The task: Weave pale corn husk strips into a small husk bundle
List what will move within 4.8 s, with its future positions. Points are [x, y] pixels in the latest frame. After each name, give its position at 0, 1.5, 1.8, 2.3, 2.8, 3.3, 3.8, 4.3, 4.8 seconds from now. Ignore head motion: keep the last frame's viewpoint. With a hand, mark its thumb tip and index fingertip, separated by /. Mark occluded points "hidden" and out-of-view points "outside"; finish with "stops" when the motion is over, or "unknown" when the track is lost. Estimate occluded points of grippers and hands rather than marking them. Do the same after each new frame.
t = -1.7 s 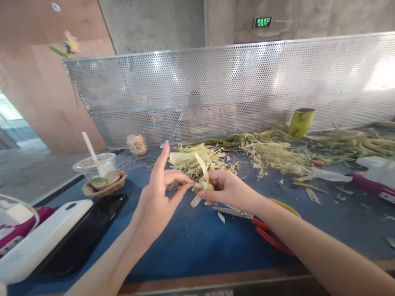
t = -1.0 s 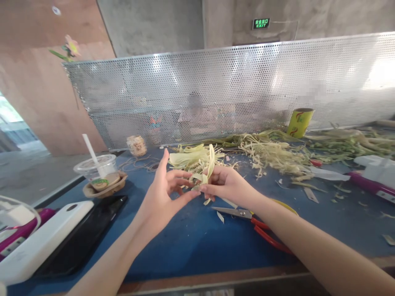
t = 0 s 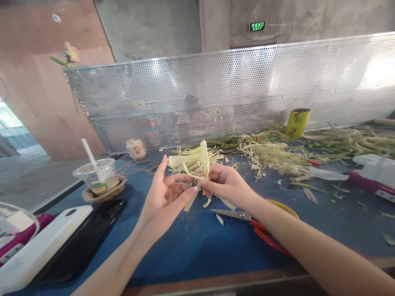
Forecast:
small woven corn husk bundle: [202, 180] [198, 193] [194, 190] [196, 190] [193, 187] [199, 184] [199, 183] [197, 185] [192, 187]
left hand: [195, 187]/[164, 157] [206, 196]/[177, 163] [198, 190]/[165, 160] [194, 184]/[165, 161] [188, 182]/[143, 152] [202, 196]/[169, 163] [198, 191]/[167, 161] [193, 183]/[161, 158] [199, 191]/[164, 157]
right hand: [197, 185]/[198, 180] [199, 179]/[199, 180] [202, 199]/[210, 202] [196, 205]/[187, 187] [191, 193]/[195, 201] [193, 185]/[198, 190] [198, 177]/[199, 184] [192, 187]/[195, 183] [197, 194]/[196, 174]

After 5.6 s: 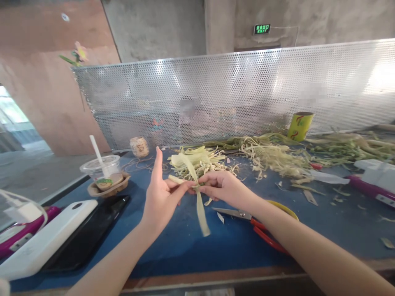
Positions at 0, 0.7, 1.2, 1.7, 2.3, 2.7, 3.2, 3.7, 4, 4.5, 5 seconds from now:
left hand: [192, 179]/[155, 150] [195, 179]/[166, 158] [197, 181]/[165, 157] [197, 182]/[165, 157] [195, 182]/[167, 159] [198, 189]/[171, 163] [198, 188]/[172, 162] unknown
right hand: [198, 190]/[197, 190] [204, 189]/[193, 177] [203, 178]/[203, 182] [200, 180]/[205, 182] [205, 181]/[200, 163] [202, 191]/[200, 194] [206, 184]/[204, 188] [203, 187]/[202, 193] [203, 184]/[200, 180] [203, 186]/[191, 187] [204, 189]/[194, 190]

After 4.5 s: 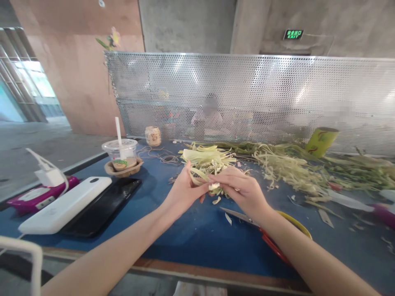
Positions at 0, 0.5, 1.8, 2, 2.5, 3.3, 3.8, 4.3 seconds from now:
small woven corn husk bundle: [209, 181] [208, 184] [212, 194] [212, 193] [211, 189] [217, 187] [219, 181] [222, 183]
left hand: [217, 183]/[206, 163] [221, 188]/[190, 157] [222, 200]/[206, 165] [218, 194]/[206, 165] [217, 190]/[204, 164] [222, 192]/[200, 151] [221, 187]/[194, 149] [221, 190]/[176, 145]
right hand: [221, 183]/[209, 181] [221, 186]/[211, 185] [221, 195]/[212, 197] [227, 194]/[218, 196] [225, 192]/[214, 192] [228, 189]/[224, 197] [217, 192]/[221, 159] [217, 193]/[217, 187]

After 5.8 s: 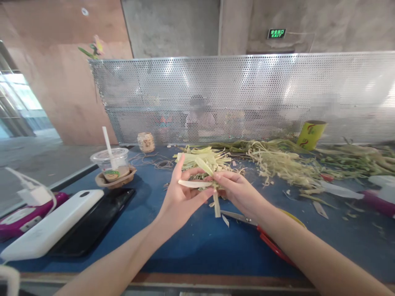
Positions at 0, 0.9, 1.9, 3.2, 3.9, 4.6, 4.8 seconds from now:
left hand: [212, 187]/[182, 153] [218, 190]/[193, 157] [206, 186]/[181, 153] [207, 187]/[158, 151] [210, 189]/[176, 153] [209, 187]/[185, 156] [212, 190]/[188, 156]
right hand: [213, 174]/[207, 180] [213, 178]/[216, 178] [212, 186]/[209, 174] [207, 188]/[208, 183] [205, 190]/[211, 185] [207, 186]/[208, 188] [211, 180]/[203, 185]

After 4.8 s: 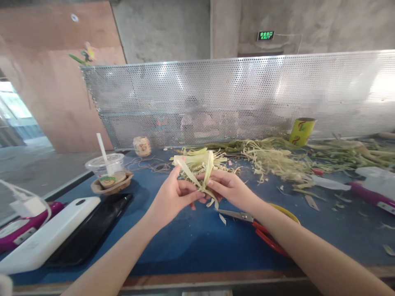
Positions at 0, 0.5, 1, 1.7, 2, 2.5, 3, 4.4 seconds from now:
small woven corn husk bundle: [204, 187] [206, 187] [205, 188] [199, 184] [200, 185] [196, 183] [199, 182] [201, 186]
left hand: [207, 190]/[184, 158] [208, 194]/[176, 150] [211, 192]/[182, 156] [204, 187]/[176, 156] [203, 185]/[180, 157] [197, 180]/[188, 165] [201, 181]/[188, 160] [199, 180]/[174, 161]
right hand: [206, 181]/[199, 186] [205, 186]/[204, 187] [209, 186]/[206, 184] [203, 201]/[210, 194] [209, 197]/[219, 206] [213, 185]/[210, 182] [210, 184]/[209, 176] [209, 190]/[213, 193]

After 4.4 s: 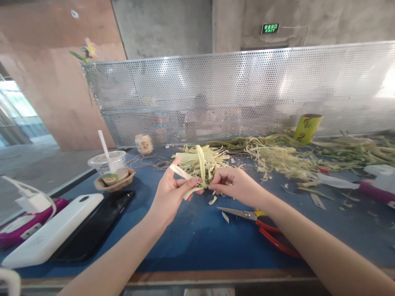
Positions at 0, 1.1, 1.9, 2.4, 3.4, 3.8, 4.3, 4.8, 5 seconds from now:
left hand: [201, 178]/[175, 158] [205, 181]/[193, 165] [205, 181]/[175, 154] [201, 180]/[186, 160] [209, 188]/[180, 156] [208, 185]/[188, 157] [210, 186]/[196, 160] [212, 190]/[200, 167] [213, 191]/[193, 164]
right hand: [211, 187]/[215, 190] [209, 191]/[207, 198] [206, 182]/[211, 179] [217, 176]/[208, 171] [206, 186]/[218, 191] [209, 180]/[215, 189] [207, 180]/[213, 179] [210, 189]/[196, 186] [209, 188]/[193, 185]

